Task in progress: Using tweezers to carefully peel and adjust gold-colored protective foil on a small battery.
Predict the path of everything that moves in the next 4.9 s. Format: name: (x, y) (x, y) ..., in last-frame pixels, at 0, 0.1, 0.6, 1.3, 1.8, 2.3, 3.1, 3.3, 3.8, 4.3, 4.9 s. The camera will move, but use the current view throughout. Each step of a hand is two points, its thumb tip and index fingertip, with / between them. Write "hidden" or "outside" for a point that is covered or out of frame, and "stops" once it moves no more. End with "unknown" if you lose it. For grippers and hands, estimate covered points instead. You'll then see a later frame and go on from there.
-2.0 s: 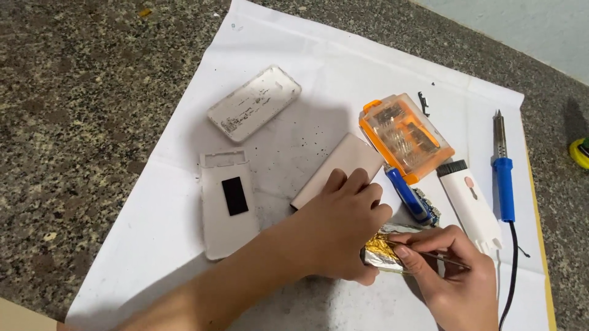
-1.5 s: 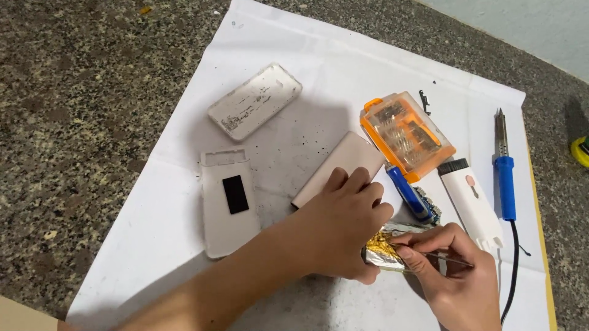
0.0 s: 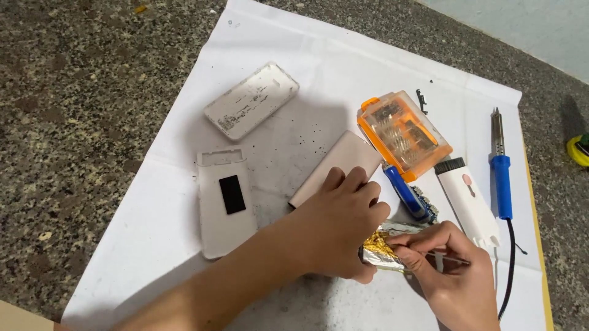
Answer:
metal tweezers: (429, 253) (430, 253) (430, 253) (437, 253) (429, 257) (428, 260) (432, 259) (441, 256) (459, 255) (474, 255) (421, 251)
left hand: (367, 274)/(363, 228) (367, 276)/(362, 229) (367, 277)/(363, 229) (369, 279)/(362, 229) (368, 277)/(362, 228) (368, 276)/(360, 230) (367, 276)/(362, 229) (370, 283)/(365, 224) (403, 248)/(404, 246) (404, 239)/(396, 239) (368, 221)/(349, 195)
right hand: (400, 247)/(413, 258) (400, 248)/(414, 258) (401, 247)/(416, 258) (406, 247)/(420, 255) (402, 251)/(414, 255) (400, 255)/(412, 260) (401, 250)/(412, 258) (413, 247)/(425, 255) (434, 253)/(454, 254) (458, 252)/(477, 257) (395, 251)/(407, 251)

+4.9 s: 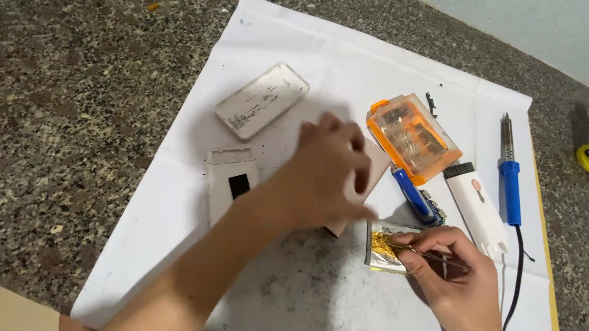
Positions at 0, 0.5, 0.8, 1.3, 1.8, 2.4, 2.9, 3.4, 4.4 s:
silver pouch battery with gold tape: (400, 248) (404, 248) (417, 242) (417, 243) (420, 225) (421, 234) (380, 254) (372, 230) (474, 155)
metal tweezers: (429, 255) (444, 246) (501, 250) (496, 253) (499, 248) (486, 249) (440, 234) (434, 229) (535, 216)
left hand: (376, 224)/(358, 197) (371, 279)/(362, 221) (404, 282)/(406, 211) (419, 290)/(418, 210) (434, 266)/(439, 199) (424, 267)/(424, 199) (365, 253)/(365, 243) (365, 233)/(376, 213) (470, 189)/(450, 145)
right hand: (402, 254)/(415, 254) (419, 246)/(432, 242) (487, 251)/(497, 244) (483, 255)/(491, 247) (486, 250)/(491, 244) (463, 248)/(469, 243) (430, 230)/(429, 237) (432, 223)/(426, 225) (517, 207)/(518, 209)

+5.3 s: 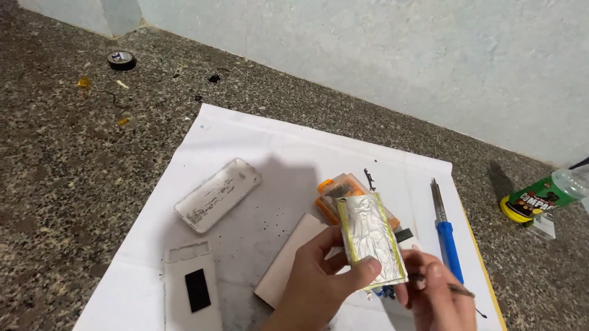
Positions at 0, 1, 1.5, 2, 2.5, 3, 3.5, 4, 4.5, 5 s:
silver pouch battery with gold tape: (372, 241) (426, 248) (447, 255) (462, 280) (383, 311) (406, 312) (413, 313) (417, 310) stops
metal tweezers: (442, 284) (456, 303) (458, 317) (440, 322) (426, 304) (534, 296) (491, 314) (489, 325) (492, 328) (492, 330)
left hand: (374, 264)/(368, 233) (390, 285)/(397, 290) (387, 287)/(391, 293) (379, 283)/(385, 288) (367, 244)/(384, 272) (397, 293)/(404, 283) (405, 306)/(412, 287) (409, 302)/(415, 288) (410, 302)/(417, 288) (408, 297)/(416, 285)
right hand: (424, 266)/(401, 257) (428, 267)/(419, 260) (435, 279)/(420, 250) (427, 295)/(417, 255) (409, 300)/(400, 274) (521, 272)/(508, 255) (487, 308)/(473, 299) (481, 312)/(474, 307) (476, 316)/(471, 311) (471, 313)/(465, 308)

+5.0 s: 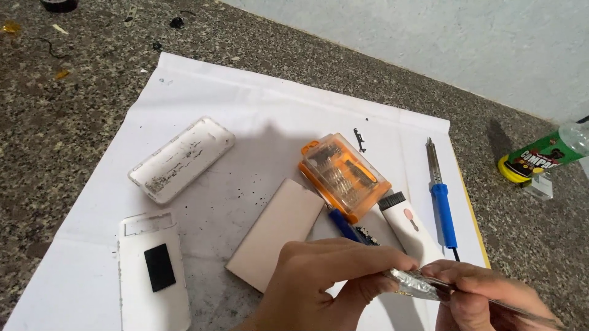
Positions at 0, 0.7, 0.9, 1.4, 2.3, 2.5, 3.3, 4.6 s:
silver pouch battery with gold tape: (407, 285) (398, 287) (397, 289) (397, 288) (393, 283) (392, 289) (357, 268) (389, 263)
metal tweezers: (490, 302) (477, 300) (478, 300) (478, 299) (465, 298) (459, 300) (459, 308) (490, 266)
left hand: (397, 274)/(408, 259) (387, 271)/(408, 251) (387, 275)/(408, 255) (393, 277)/(406, 256) (388, 273)/(392, 276) (380, 272)/(392, 283) outside/(388, 307) (374, 252)/(380, 235)
right hand: (467, 284)/(460, 278) (471, 299)/(450, 280) (467, 289)/(455, 278) (453, 284)/(444, 277) (428, 285)/(413, 273) (419, 278)/(406, 274) (418, 278)/(407, 283) (470, 266)/(480, 254)

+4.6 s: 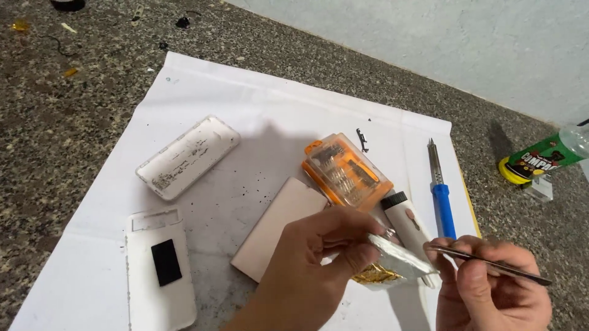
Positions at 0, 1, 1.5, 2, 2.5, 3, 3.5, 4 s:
silver pouch battery with gold tape: (391, 260) (391, 265) (392, 266) (397, 272) (395, 270) (379, 258) (369, 251) (372, 252)
metal tweezers: (490, 264) (476, 285) (481, 290) (484, 289) (479, 284) (486, 278) (493, 284) (491, 299)
left hand: (376, 249)/(382, 233) (379, 260)/(391, 248) (383, 256)/(393, 247) (383, 258)/(394, 254) (384, 258)/(395, 249) (387, 266)/(394, 261) (391, 312)/(388, 301) (380, 317)/(386, 303)
right hand: (470, 264)/(480, 253) (448, 271)/(461, 270) (445, 271)/(459, 271) (453, 272)/(466, 274) (453, 267)/(467, 271) (469, 277)/(480, 271) (489, 285)/(496, 281) (493, 297)/(499, 297)

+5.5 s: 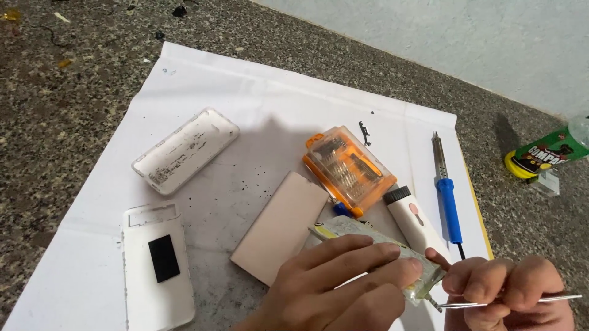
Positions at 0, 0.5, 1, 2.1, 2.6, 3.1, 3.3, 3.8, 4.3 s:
silver pouch battery with gold tape: (380, 253) (404, 270) (377, 268) (378, 254) (378, 250) (380, 237) (387, 234) (395, 241) (390, 246)
metal tweezers: (508, 301) (508, 298) (487, 246) (451, 251) (449, 252) (430, 253) (434, 251) (439, 252) (428, 254)
left hand: (392, 324)/(396, 296) (396, 284)/(400, 258) (371, 231)/(366, 214) (359, 222)/(361, 198) (352, 221)/(355, 210) (360, 210)/(364, 200) (375, 227)/(375, 196) (364, 209)/(381, 198) (360, 202)/(379, 220)
right hand: (485, 299)/(512, 307) (485, 298)/(513, 302) (472, 243)/(473, 239) (446, 246)/(442, 244) (442, 246)/(438, 247) (425, 249)/(424, 252) (433, 245)/(425, 248) (439, 245)/(431, 252) (424, 250)/(427, 257)

